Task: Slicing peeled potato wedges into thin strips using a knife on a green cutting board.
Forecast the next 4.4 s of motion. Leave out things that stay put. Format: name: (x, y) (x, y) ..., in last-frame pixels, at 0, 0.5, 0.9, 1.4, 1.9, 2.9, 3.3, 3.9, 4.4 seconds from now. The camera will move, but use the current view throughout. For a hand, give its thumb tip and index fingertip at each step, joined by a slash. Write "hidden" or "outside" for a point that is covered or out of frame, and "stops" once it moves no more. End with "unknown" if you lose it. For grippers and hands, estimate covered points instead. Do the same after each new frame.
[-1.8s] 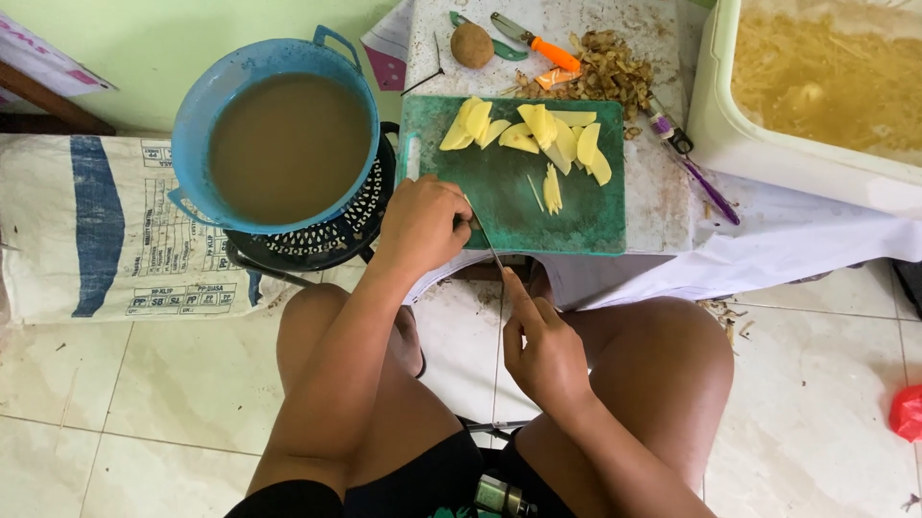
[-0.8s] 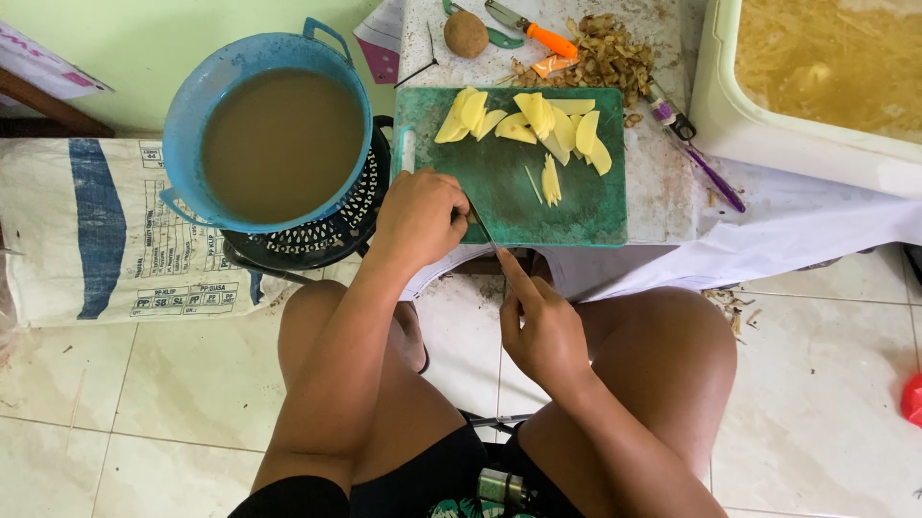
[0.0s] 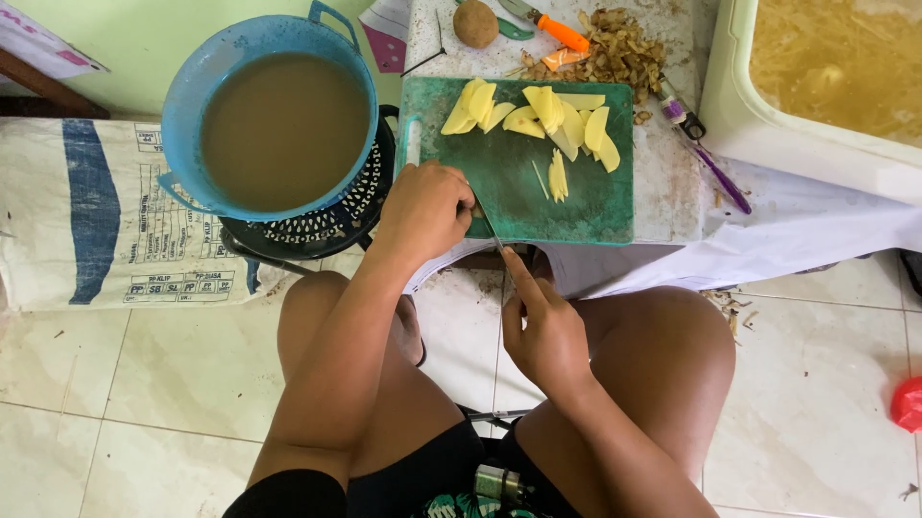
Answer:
kitchen knife with black handle: (494, 237) (483, 213) (483, 215) (515, 206) (518, 207) (488, 225) (487, 224) stops
right hand: (523, 298)/(506, 247) (505, 266)/(491, 219) (504, 269)/(490, 222) (534, 262)/(521, 216) (538, 261)/(520, 218) (508, 275)/(495, 228) (506, 277)/(490, 231) stops

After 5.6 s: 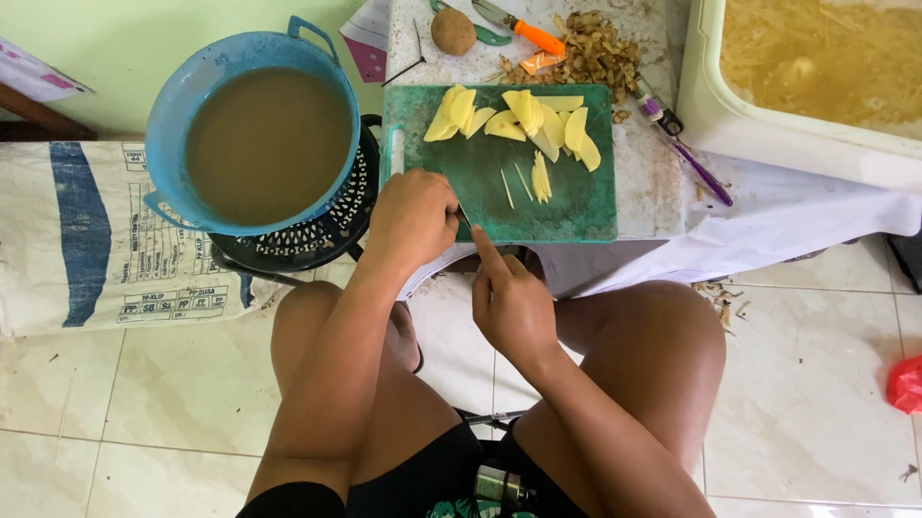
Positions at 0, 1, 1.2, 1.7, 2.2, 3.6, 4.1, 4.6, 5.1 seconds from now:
kitchen knife with black handle: (468, 222) (473, 230) (473, 233) (490, 214) (530, 200) (469, 230) (467, 228) (465, 219) (468, 218)
right hand: (492, 270)/(475, 228) (496, 284)/(479, 238) (497, 288)/(480, 241) (511, 266)/(497, 219) (546, 256)/(536, 208) (489, 282)/(472, 236) (488, 280)/(473, 233) (484, 272)/(471, 228) (485, 270)/(476, 227)

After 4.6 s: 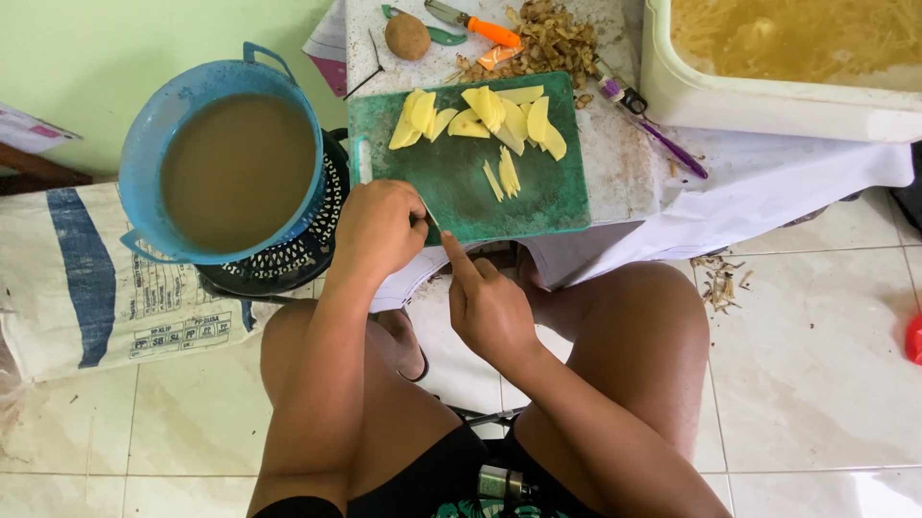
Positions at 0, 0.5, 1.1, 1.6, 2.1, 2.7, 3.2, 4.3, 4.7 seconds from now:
kitchen knife with black handle: (438, 226) (441, 225) (451, 240) (453, 235) (489, 220) (491, 225) (466, 231) (440, 238) (441, 238)
left hand: (415, 216)/(421, 226) (416, 216)/(424, 222) (424, 233)/(428, 224) (420, 232)/(425, 224) (422, 220)/(429, 214) (472, 218)/(489, 191) (414, 212)/(413, 207) stops
right hand: (463, 277)/(445, 234) (463, 274)/(449, 233) (480, 292)/(462, 248) (480, 287)/(462, 243) (515, 272)/(494, 231) (515, 272)/(494, 234) (485, 275)/(471, 232) (466, 289)/(446, 243) (465, 289)/(445, 243)

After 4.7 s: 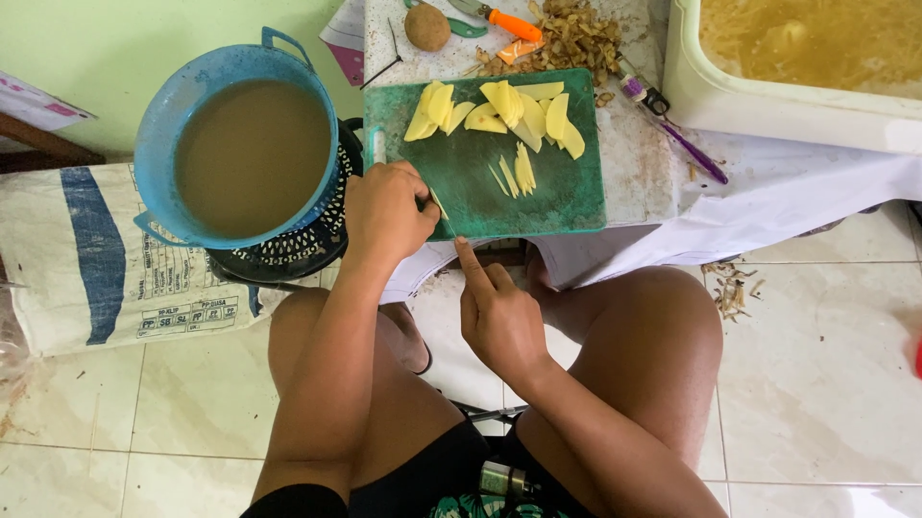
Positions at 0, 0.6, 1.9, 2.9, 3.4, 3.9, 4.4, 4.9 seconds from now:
kitchen knife with black handle: (454, 232) (453, 229) (446, 218) (462, 225) (493, 211) (501, 220) (481, 224) (454, 229)
left hand: (427, 206)/(429, 205) (425, 204)/(428, 206) (427, 204)/(428, 202) (427, 202)/(430, 204) (431, 197)/(434, 197) (496, 200)/(491, 190) (425, 180)/(425, 169) (426, 207)/(424, 203)
right hand: (476, 285)/(457, 238) (476, 283)/(458, 237) (467, 270)/(452, 225) (485, 279)/(470, 233) (517, 262)/(499, 224) (516, 261)/(502, 229) (498, 264)/(486, 221) (478, 276)/(458, 232)

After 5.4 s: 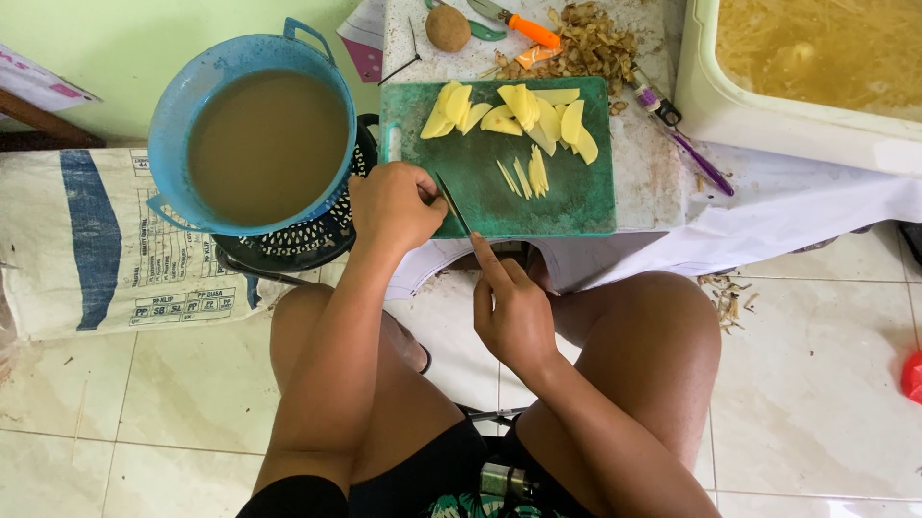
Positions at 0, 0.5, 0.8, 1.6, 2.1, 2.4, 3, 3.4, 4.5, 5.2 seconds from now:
kitchen knife with black handle: (467, 229) (464, 224) (464, 227) (474, 243) (466, 234) (469, 236) (468, 242) (488, 233) (559, 220) (541, 220)
bunch of thin potato strips: (536, 173) (536, 173) (536, 173) (536, 173) (536, 173) (536, 173) (536, 173) (536, 173) (566, 171) (562, 173)
left hand: (437, 202)/(435, 201) (435, 201)/(433, 198) (435, 201)/(433, 196) (441, 204)/(432, 200) (436, 205)/(432, 201) (435, 205)/(432, 200) (427, 199)/(430, 193) (433, 174)/(433, 169) (466, 121)/(460, 104) (459, 124)/(455, 101)
right hand: (488, 277)/(472, 232) (483, 272)/(469, 228) (486, 280)/(472, 234) (498, 299)/(481, 253) (491, 284)/(475, 239) (496, 287)/(478, 241) (495, 290)/(476, 248) (512, 283)/(498, 238) (559, 271)/(570, 223) (548, 271)/(551, 222)

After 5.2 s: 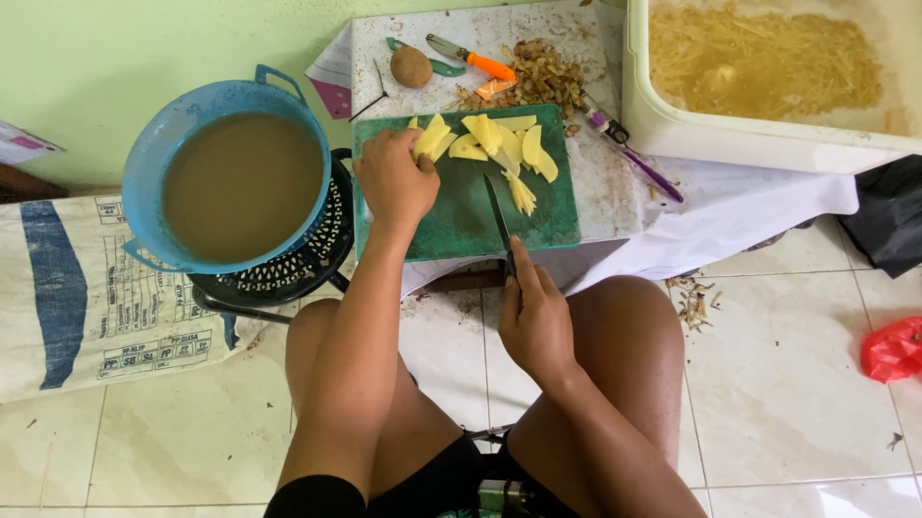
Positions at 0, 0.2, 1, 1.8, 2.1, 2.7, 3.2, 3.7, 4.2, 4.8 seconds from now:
kitchen knife with black handle: (506, 237) (501, 239) (496, 241) (491, 239) (486, 241) (465, 229) (459, 235) stops
peeled potato wedge: (429, 138) (433, 138) (432, 143) (442, 218) (440, 209) (447, 218) stops
left hand: (423, 158)/(418, 139) (422, 158)/(418, 142) (431, 155)/(422, 149) (428, 230)/(437, 214) (430, 209)/(443, 185) (429, 222)/(437, 212) (432, 221)/(438, 219) stops
right hand: (517, 283)/(515, 238) (514, 280)/(511, 236) (511, 282)/(505, 237) (509, 279)/(501, 236) (503, 280)/(495, 237) (489, 272)/(474, 233) (479, 283)/(467, 239) stops

